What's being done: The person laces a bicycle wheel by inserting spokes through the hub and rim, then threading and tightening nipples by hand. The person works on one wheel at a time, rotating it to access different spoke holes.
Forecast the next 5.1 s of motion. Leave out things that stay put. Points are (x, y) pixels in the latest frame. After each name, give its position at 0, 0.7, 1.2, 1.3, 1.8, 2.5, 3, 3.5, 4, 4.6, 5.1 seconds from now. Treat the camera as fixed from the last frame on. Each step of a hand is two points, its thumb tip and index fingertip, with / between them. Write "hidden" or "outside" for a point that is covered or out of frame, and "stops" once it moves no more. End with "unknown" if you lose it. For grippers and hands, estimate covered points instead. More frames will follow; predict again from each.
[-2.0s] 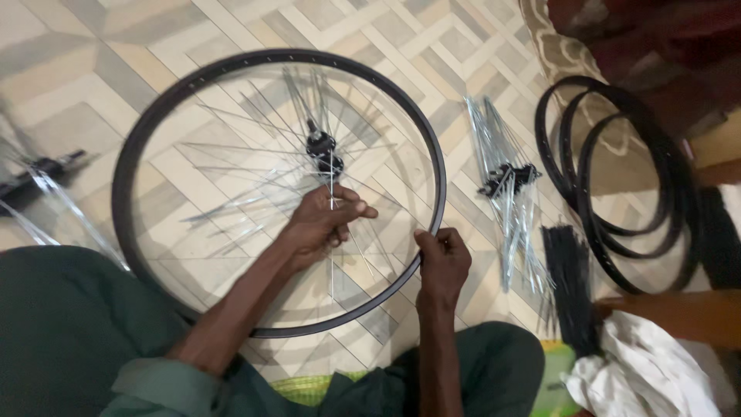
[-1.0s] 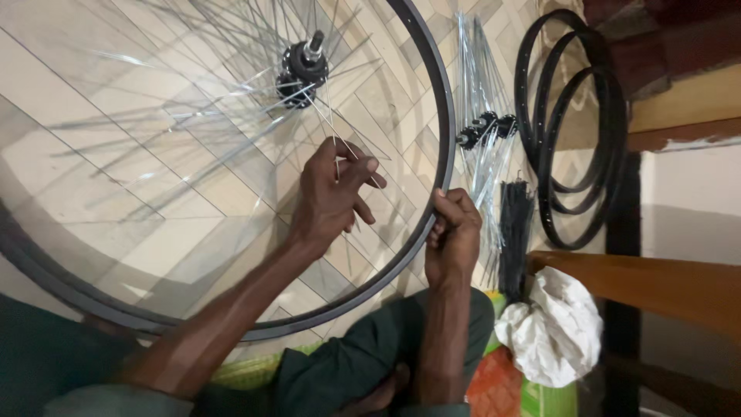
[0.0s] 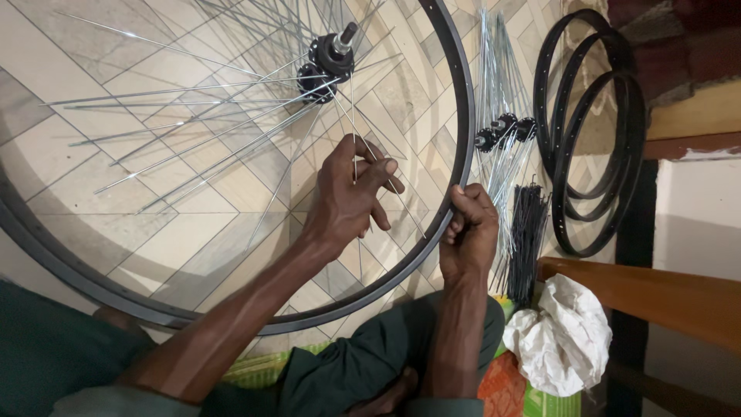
black bicycle wheel rim: (218, 119) (215, 120) (213, 119) (212, 119) (208, 116) (206, 130) (199, 118) (208, 74) (223, 85) (226, 68) (228, 65)
black hub with loose silver spokes: (324, 68) (319, 70) (322, 68) (322, 68) (329, 68) (333, 66) (341, 81) (361, 53) (372, 59) stops
handful of small silver spoke nipples: hidden hidden hidden hidden hidden hidden hidden (447, 210) (443, 222) (439, 238) (440, 243)
left hand: (394, 161)/(380, 164) (387, 157)/(373, 163) (388, 156)/(374, 160) (387, 156)/(372, 161) (388, 160)/(377, 166) (381, 144)/(382, 163) (379, 160)/(386, 172) (398, 207)/(394, 211) (402, 213)/(397, 205) (401, 204)/(399, 196) (399, 205)/(396, 196)
right hand: (458, 190)/(466, 207) (454, 189)/(462, 205) (453, 191)/(461, 205) (453, 190)/(461, 206) (448, 184)/(457, 203) (449, 183)/(459, 200) (445, 165)/(452, 185) (461, 192)/(457, 186) (449, 224)/(440, 216) (459, 224)/(449, 213) (450, 226)/(451, 219)

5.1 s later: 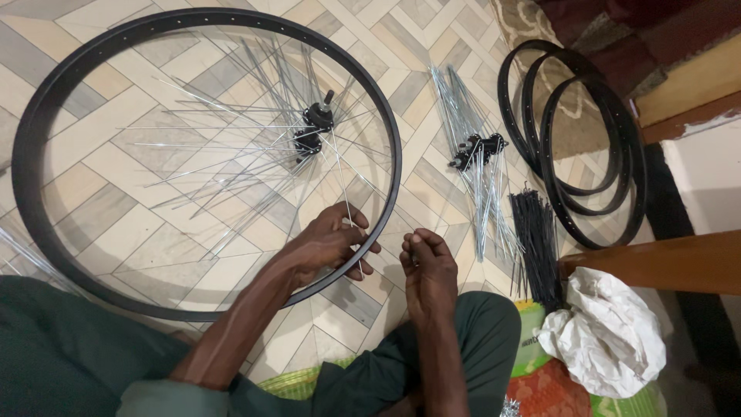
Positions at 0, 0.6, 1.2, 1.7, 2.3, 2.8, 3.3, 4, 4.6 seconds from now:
black hub with loose silver spokes: (313, 130) (312, 130) (311, 132) (310, 130) (309, 131) (307, 124) (299, 121) (283, 124) (285, 121)
left hand: (361, 232)/(361, 226) (362, 230)/(360, 227) (360, 232)/(361, 226) (352, 229)/(355, 220) (350, 227)/(354, 222) (355, 229)/(356, 221) (362, 220)/(354, 213) (368, 198)/(362, 193) (368, 202)/(362, 194)
right hand: (417, 240)/(418, 235) (415, 236)/(416, 229) (429, 220)/(406, 222) (412, 224)/(410, 215) (422, 216)/(412, 218) (420, 211)/(408, 211) (416, 235)/(405, 232) (391, 240)/(392, 235) (392, 234)/(390, 233)

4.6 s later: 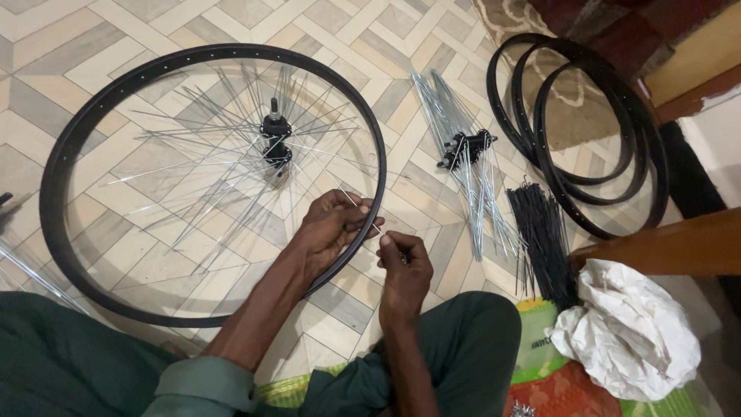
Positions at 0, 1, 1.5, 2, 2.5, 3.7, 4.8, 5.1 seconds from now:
black bicycle wheel rim: (213, 185) (215, 184) (221, 186) (218, 181) (209, 197) (207, 192) (203, 200) (200, 199)
black hub with loose silver spokes: (277, 141) (275, 138) (277, 143) (267, 136) (247, 139) (253, 134) (243, 146) (246, 141)
handful of small silver spoke nipples: hidden (381, 266) (383, 260) (347, 279) hidden hidden hidden hidden
left hand: (363, 210)/(357, 203) (359, 202)/(356, 199) (362, 201)/(358, 200) (355, 194)/(356, 193) (255, 186)/(241, 156) (275, 199)/(245, 178) (326, 179)/(296, 176) (349, 149)/(310, 125)
right hand: (386, 239)/(385, 239) (407, 233)/(380, 235) (393, 238)/(393, 228) (360, 239)/(345, 252) (335, 248)/(334, 250) (330, 241)/(333, 243) stops

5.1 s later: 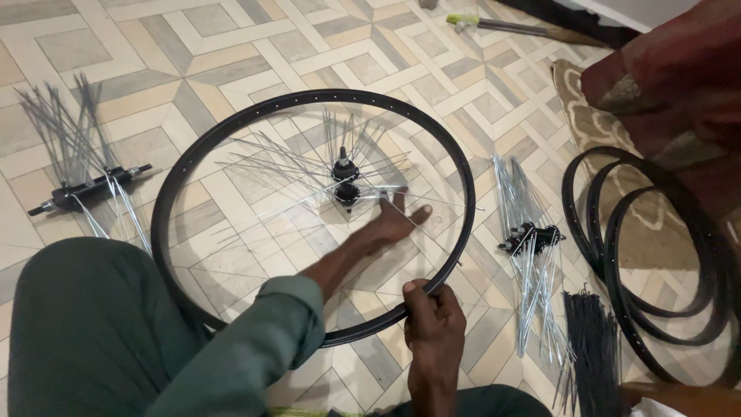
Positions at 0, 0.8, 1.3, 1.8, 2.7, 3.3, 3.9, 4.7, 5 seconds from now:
black bicycle wheel rim: (313, 218) (321, 226) (327, 224) (327, 221) (327, 221) (320, 220) (309, 225) (306, 221) (292, 213)
handful of small silver spoke nipples: hidden hidden hidden hidden hidden hidden (449, 347) (441, 339) (447, 330)
left hand: (431, 211)/(399, 182) (327, 184)/(335, 168) (333, 201)/(330, 194) (363, 204)/(369, 207) (353, 227)/(369, 229) (427, 272)/(426, 286) (425, 264)/(425, 274) (428, 265)/(426, 282) (429, 268)/(426, 282)
right hand: (411, 284)/(409, 287) (432, 286)/(425, 288) (439, 284)/(433, 281) (438, 282)/(434, 276) (443, 278)/(437, 274) (465, 283)/(445, 284) (465, 323)/(458, 321) (452, 313)/(448, 307) (455, 309)/(459, 305)

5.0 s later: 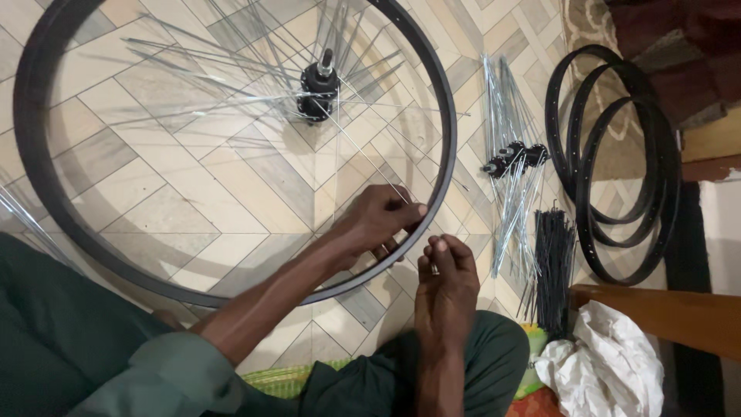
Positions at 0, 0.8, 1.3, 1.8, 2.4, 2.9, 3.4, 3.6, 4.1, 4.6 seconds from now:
black bicycle wheel rim: (235, 127) (251, 129) (243, 122) (242, 128) (259, 126) (262, 119) (252, 131) (249, 131) (238, 115) (256, 125)
handful of small silver spoke nipples: (433, 269) (434, 256) (435, 246) (434, 243) (433, 240) (446, 236) (431, 268) (430, 269) (428, 273) (421, 267)
left hand: (423, 206)/(415, 220) (423, 197)/(412, 213) (419, 195)/(408, 211) (418, 195)/(407, 213) (389, 193)/(371, 179) (413, 211)/(403, 208) (411, 203)/(400, 210) (411, 202)/(401, 210) (414, 211)/(406, 219) (424, 213)/(414, 222)
right hand: (443, 247)/(447, 241) (456, 223)/(436, 220) (460, 219)/(440, 214) (453, 215)/(433, 213) (440, 211)/(426, 220) (462, 220)/(451, 207) (449, 250)/(437, 245) (426, 257)/(420, 237) (443, 246)/(437, 247) (439, 246)/(435, 239)

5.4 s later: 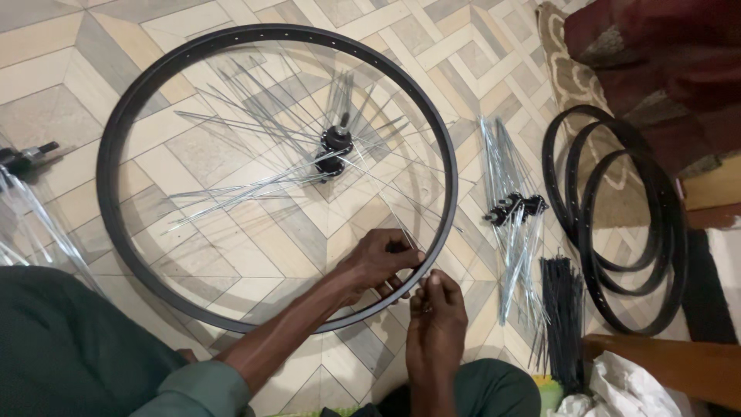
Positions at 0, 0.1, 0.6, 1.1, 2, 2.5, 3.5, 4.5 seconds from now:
black bicycle wheel rim: (278, 178) (275, 178) (266, 175) (271, 177) (277, 178) (290, 173) (305, 185) (301, 185)
black hub with loose silver spokes: (333, 152) (334, 153) (330, 151) (333, 150) (331, 141) (312, 155) (324, 137) (327, 138)
left hand: (421, 252)/(414, 261) (423, 256)/(417, 264) (419, 241)/(411, 257) (418, 237)/(414, 257) (385, 223)/(382, 216) (356, 220)/(328, 205) (283, 149)/(285, 135) (325, 172)/(328, 190)
right hand: (438, 278)/(434, 273) (441, 272)/(431, 265) (445, 271)/(423, 266) (437, 273)/(434, 263) (381, 279)/(370, 277) (394, 266)/(387, 266) (412, 270)/(406, 270) (415, 266)/(412, 256)

